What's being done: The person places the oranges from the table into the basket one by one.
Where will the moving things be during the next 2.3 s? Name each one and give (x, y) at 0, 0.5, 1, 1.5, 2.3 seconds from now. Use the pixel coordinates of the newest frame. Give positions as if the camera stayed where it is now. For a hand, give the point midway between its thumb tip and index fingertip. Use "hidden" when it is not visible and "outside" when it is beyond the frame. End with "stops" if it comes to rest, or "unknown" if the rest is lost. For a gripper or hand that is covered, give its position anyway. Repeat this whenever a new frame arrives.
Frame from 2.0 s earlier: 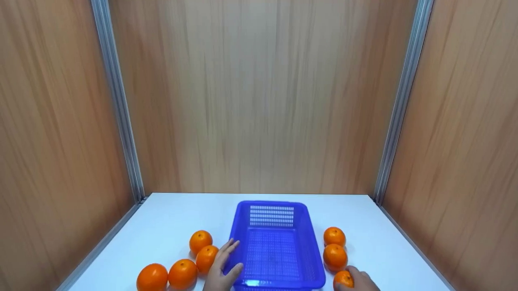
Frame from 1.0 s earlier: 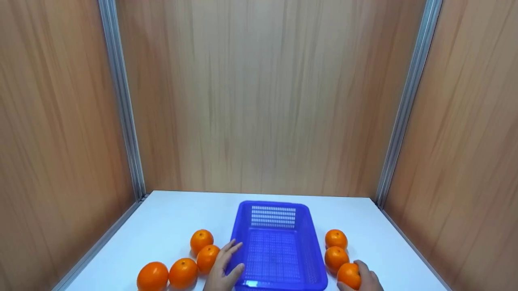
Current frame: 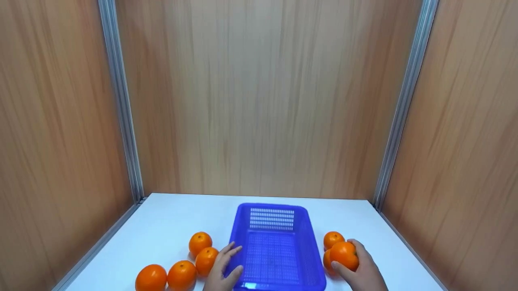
orange: (344, 256) (333, 249) (329, 243) (328, 238) (320, 244)
right hand: (336, 252) (322, 244) (318, 238) (316, 235) (307, 244)

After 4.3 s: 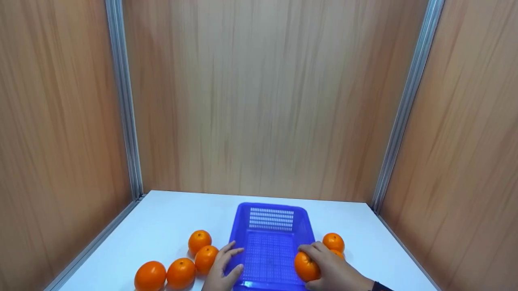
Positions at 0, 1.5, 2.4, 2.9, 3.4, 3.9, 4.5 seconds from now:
orange: (308, 266) (304, 262) (296, 262) (293, 264) (292, 265) stops
right hand: (294, 268) (294, 263) (284, 263) (281, 264) (280, 265) (280, 267) (279, 269)

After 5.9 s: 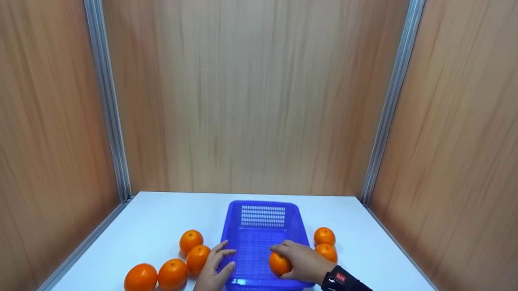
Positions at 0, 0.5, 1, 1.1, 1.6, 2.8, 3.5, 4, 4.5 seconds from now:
right hand: (268, 264) (268, 266) (269, 269) (268, 269) (268, 272) (270, 277) (269, 274) (277, 249) (314, 248)

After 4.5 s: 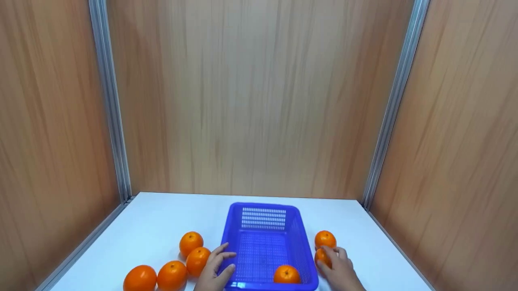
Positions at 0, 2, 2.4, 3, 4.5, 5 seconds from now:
orange: (325, 258) (325, 288) (330, 286) (333, 275) (325, 261) (325, 260)
right hand: (315, 252) outside outside (317, 269) (307, 258) (307, 258)

